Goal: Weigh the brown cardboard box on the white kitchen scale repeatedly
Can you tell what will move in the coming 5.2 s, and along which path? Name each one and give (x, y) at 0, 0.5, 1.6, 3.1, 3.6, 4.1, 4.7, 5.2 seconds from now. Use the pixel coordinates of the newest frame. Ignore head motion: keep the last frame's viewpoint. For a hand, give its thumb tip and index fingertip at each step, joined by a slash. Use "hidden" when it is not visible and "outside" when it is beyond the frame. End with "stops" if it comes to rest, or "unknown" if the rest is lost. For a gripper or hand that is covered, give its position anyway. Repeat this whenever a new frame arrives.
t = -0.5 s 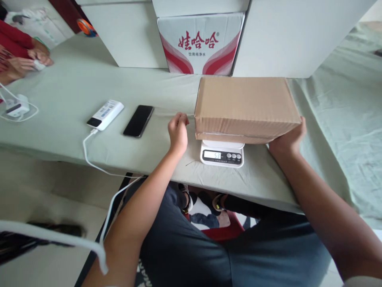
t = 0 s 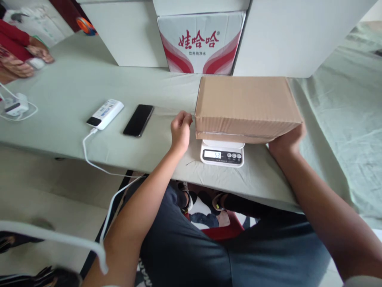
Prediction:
brown cardboard box: (246, 109) (256, 89) (232, 89) (238, 80) (240, 105) (243, 110) stops
left hand: (191, 109)/(186, 126) (194, 108)/(196, 113) (193, 90)/(204, 95) (195, 88)/(205, 87) (185, 101)/(192, 103) (183, 107)/(193, 114) (160, 100)/(169, 114) (169, 105)/(165, 121)

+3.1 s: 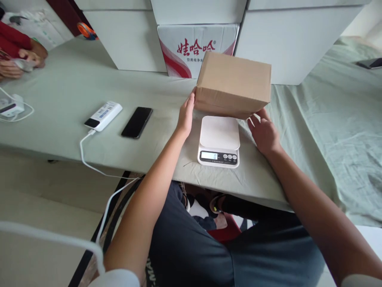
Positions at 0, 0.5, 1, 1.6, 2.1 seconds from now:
brown cardboard box: (233, 85) (235, 108) (238, 113) stops
left hand: (193, 92)/(202, 91) (183, 103)/(190, 106) (181, 109)/(191, 116) (160, 102)/(168, 116) (168, 108)/(164, 122)
right hand: (258, 117)/(252, 105) (273, 129)/(271, 109) (293, 124)/(278, 132) (312, 112)/(293, 131) (295, 116)/(292, 131)

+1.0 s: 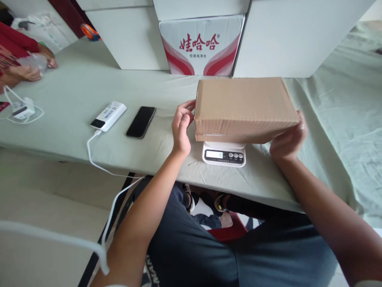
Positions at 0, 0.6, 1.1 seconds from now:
left hand: (185, 108)/(195, 115) (163, 102)/(171, 115) (171, 107)/(167, 122)
right hand: (305, 121)/(287, 129) (326, 107)/(303, 128) (306, 112)/(303, 128)

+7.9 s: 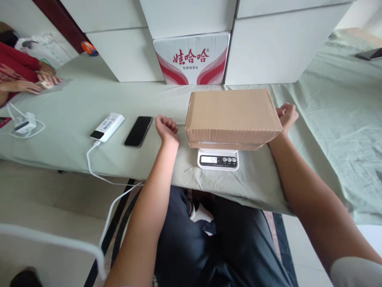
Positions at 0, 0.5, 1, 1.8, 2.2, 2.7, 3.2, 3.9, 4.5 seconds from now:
brown cardboard box: (232, 120) (232, 120) (232, 120) (224, 84) (223, 98) (223, 98) (223, 98) (224, 100) (236, 115)
left hand: (158, 112)/(162, 126) (164, 112)/(165, 127) (173, 115)/(170, 129) (182, 103)/(196, 101) (175, 109)/(186, 103) (178, 107)/(191, 104) (179, 111)/(192, 108) (182, 111)/(188, 102) (183, 123)/(186, 126)

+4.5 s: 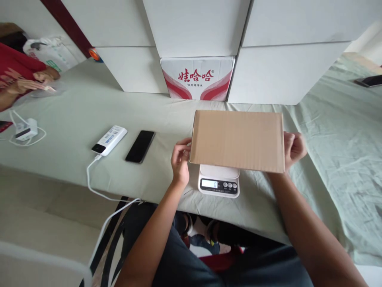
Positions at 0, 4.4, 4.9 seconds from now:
brown cardboard box: (238, 141) (231, 130) (227, 117)
left hand: (186, 150)/(189, 151) (188, 130)/(186, 137) (196, 133)/(191, 122)
right hand: (293, 132)/(281, 148) (280, 129)/(271, 136) (260, 143)/(263, 118)

